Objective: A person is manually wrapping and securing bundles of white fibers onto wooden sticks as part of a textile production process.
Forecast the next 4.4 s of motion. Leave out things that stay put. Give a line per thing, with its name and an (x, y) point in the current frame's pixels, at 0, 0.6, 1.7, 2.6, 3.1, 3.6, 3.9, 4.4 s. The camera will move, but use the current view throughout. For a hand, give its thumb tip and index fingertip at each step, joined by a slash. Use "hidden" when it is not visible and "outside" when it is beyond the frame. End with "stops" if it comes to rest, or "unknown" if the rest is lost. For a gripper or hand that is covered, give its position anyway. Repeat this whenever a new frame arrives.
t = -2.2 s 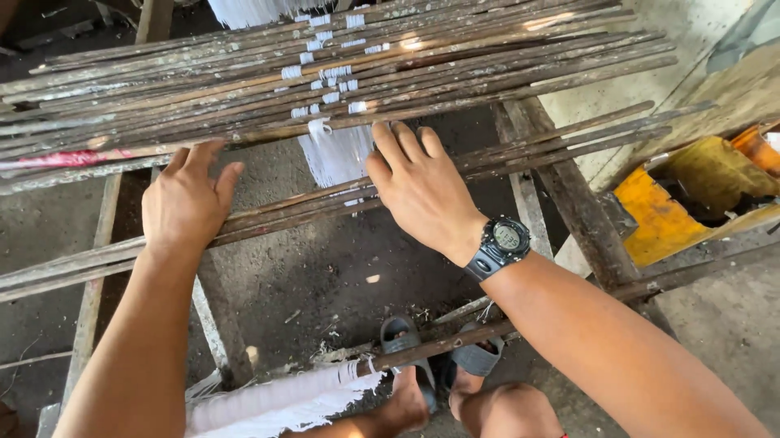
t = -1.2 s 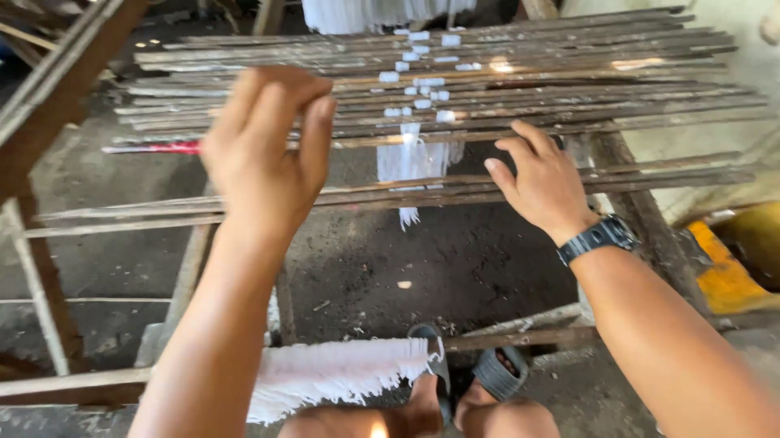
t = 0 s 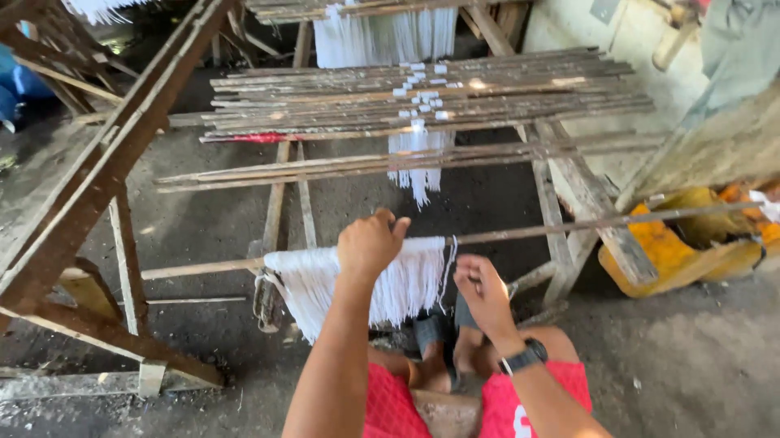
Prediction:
small bundle of white strings: (448, 268) (491, 283) (489, 292) (492, 299) (524, 277) (577, 255) stops
left hand: (408, 228)/(391, 230) (397, 226)/(397, 226) (487, 313)/(489, 317) (476, 314)/(481, 331) (478, 330)/(474, 339) (445, 349)/(446, 356) (435, 306)/(444, 302) (442, 285)/(442, 263)
right hand: (457, 276)/(460, 263) (493, 271)/(487, 265) (491, 300)/(492, 299) (487, 307)/(479, 293) (526, 267)/(508, 274) (552, 305)/(569, 291) (480, 291)/(479, 276) (467, 268)/(467, 264)

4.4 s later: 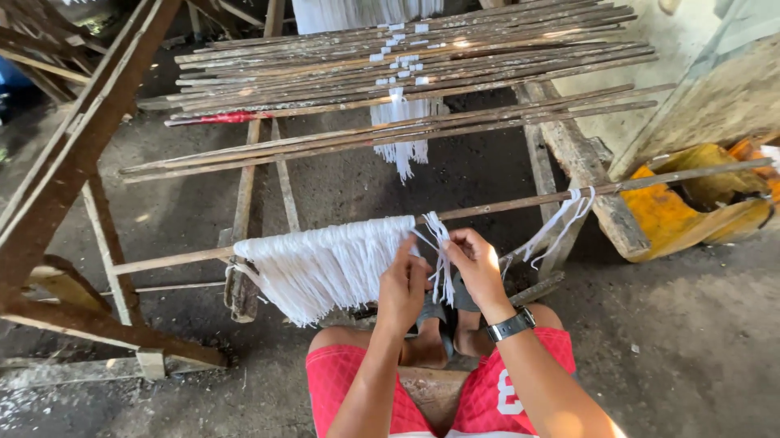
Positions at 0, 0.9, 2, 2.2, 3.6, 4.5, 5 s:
small bundle of white strings: (441, 255) (457, 257) (468, 260) (471, 258) (459, 243) stops
single white string: hidden hidden hidden hidden hidden (440, 373) (477, 151)
left hand: (415, 263)/(416, 240) (429, 253)/(431, 231) (434, 311)/(441, 299) (441, 280)/(450, 271) (436, 330)/(434, 334) (447, 346)/(449, 343) (460, 90)/(467, 97)
right hand: (444, 243)/(444, 239) (461, 228)/(460, 225) (471, 247)/(465, 239) (478, 244)/(470, 238) (476, 288)/(471, 290) (436, 368)/(435, 348) (536, 251)/(523, 241)

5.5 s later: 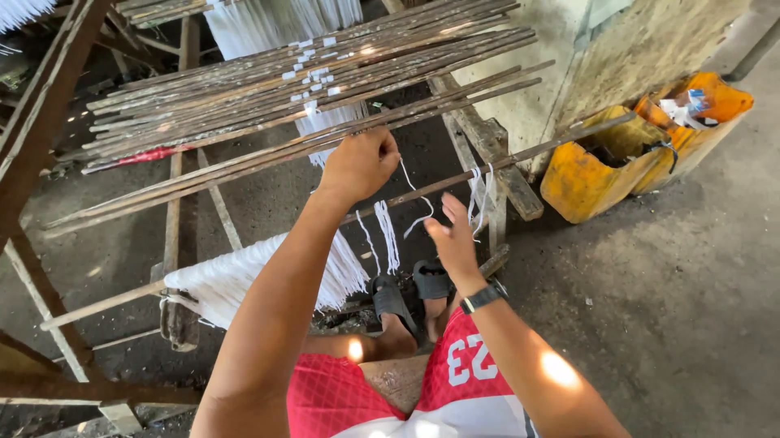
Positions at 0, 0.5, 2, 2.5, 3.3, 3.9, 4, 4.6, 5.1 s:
single white string: (420, 198) (416, 236) (413, 252) (413, 256) (413, 257) (402, 244) (411, 244) (409, 251) (407, 241)
left hand: (393, 157)/(389, 162) (378, 247)/(384, 239) (420, 310)/(429, 312) (428, 332)/(440, 330) (430, 316)/(439, 321) (402, 274)/(417, 266) (420, 281)/(421, 270) (416, 301)/(422, 301) (425, 317)/(428, 315)
right hand: (427, 219)/(442, 199) (424, 243)/(416, 241) (413, 261)/(416, 267) (422, 270)/(419, 269) (417, 295)/(412, 293) (428, 300)/(413, 281) (431, 292)/(419, 274) (436, 274)/(427, 263) (393, 222)/(395, 212)

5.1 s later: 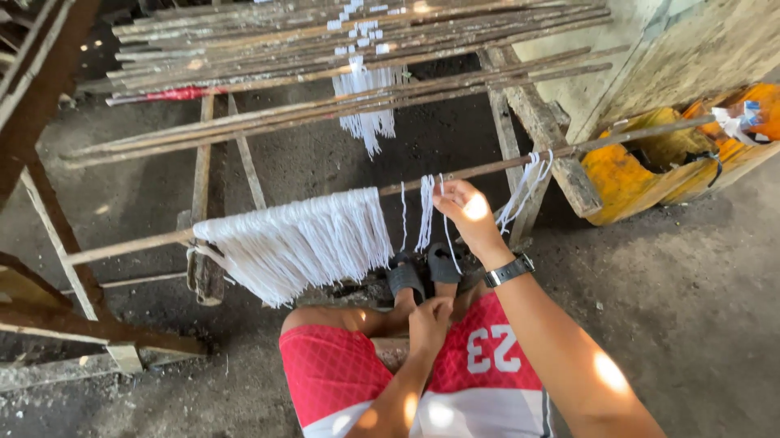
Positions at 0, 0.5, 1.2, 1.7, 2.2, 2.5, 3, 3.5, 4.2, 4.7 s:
small bundle of white strings: (425, 213) (427, 221) (431, 219) (440, 227) (440, 237) (437, 232) (432, 234) (434, 242) stops
single white string: (446, 223) (444, 197) (447, 203) (447, 206) (451, 212) (451, 212) (454, 211) (449, 214) stops
left hand: (447, 302)/(450, 300) (408, 225)/(418, 207) (423, 205)/(408, 192) (420, 211)/(413, 207) (430, 224)/(430, 214) (437, 241)/(436, 231) (427, 237)/(432, 240) (435, 245)/(432, 250) (436, 268)/(437, 273) (435, 263)/(434, 268)
right hand: (435, 201)/(437, 190) (436, 204)/(434, 200) (438, 214)/(435, 200) (441, 218)/(438, 203) (442, 227)/(439, 214) (444, 228)/(440, 217) (446, 227)/(442, 219) (436, 230)/(435, 226) (428, 245)/(432, 244) (430, 250)/(435, 245)

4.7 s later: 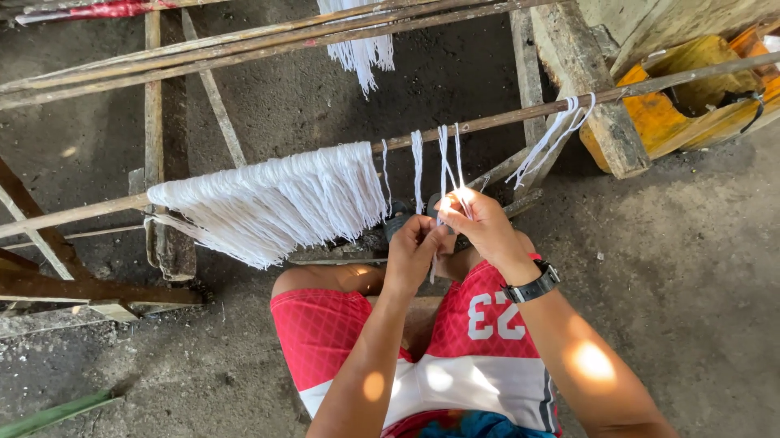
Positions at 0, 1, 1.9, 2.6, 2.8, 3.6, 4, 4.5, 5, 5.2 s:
single white string: (461, 176) (460, 189) (459, 186) (467, 192) (470, 187) (464, 177) (463, 177) (477, 174) (472, 163) (472, 165)
left hand: (444, 228)/(443, 234) (427, 222)/(431, 232) (434, 230)/(433, 234) (424, 255)/(429, 257) (427, 232)/(436, 235) (430, 234)/(423, 225) (447, 215)/(440, 208) (443, 221)/(439, 216) (448, 227)/(445, 226) (439, 226)/(441, 227)
right hand: (440, 214)/(446, 208) (461, 204)/(450, 200) (443, 222)/(441, 220) (451, 224)/(453, 221) (449, 226)/(451, 217) (447, 229)/(438, 221) (448, 233)/(445, 225) (451, 221)/(450, 217) (447, 208)/(451, 214) (449, 207)/(450, 215)

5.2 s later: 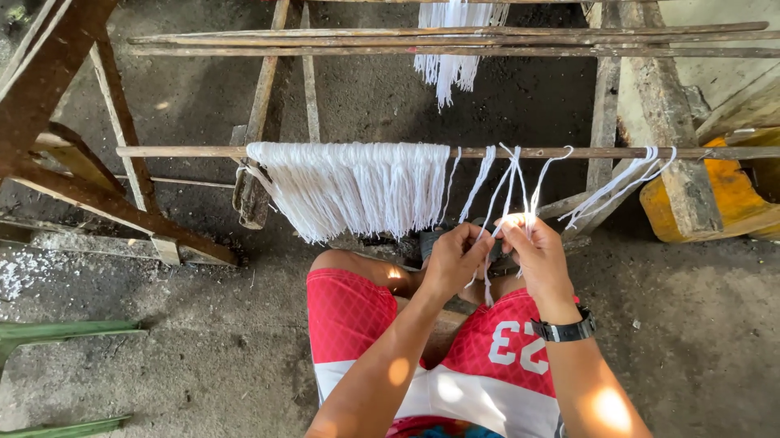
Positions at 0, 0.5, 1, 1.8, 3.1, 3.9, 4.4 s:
small bundle of white strings: (502, 217) (499, 216) (502, 214) (508, 210) (510, 199) (502, 208) (504, 215)
left hand: (487, 242)/(490, 243) (489, 249)/(489, 250) (480, 236)/(484, 241) (489, 237)/(492, 238) (502, 200)/(507, 214) (494, 261)/(483, 258) (447, 258)/(449, 260)
right hand: (504, 225)/(503, 233) (501, 233)/(501, 231) (502, 238)/(502, 234) (504, 232)/(503, 234) (520, 206)/(516, 198) (498, 204)/(485, 204) (510, 220)/(497, 203)

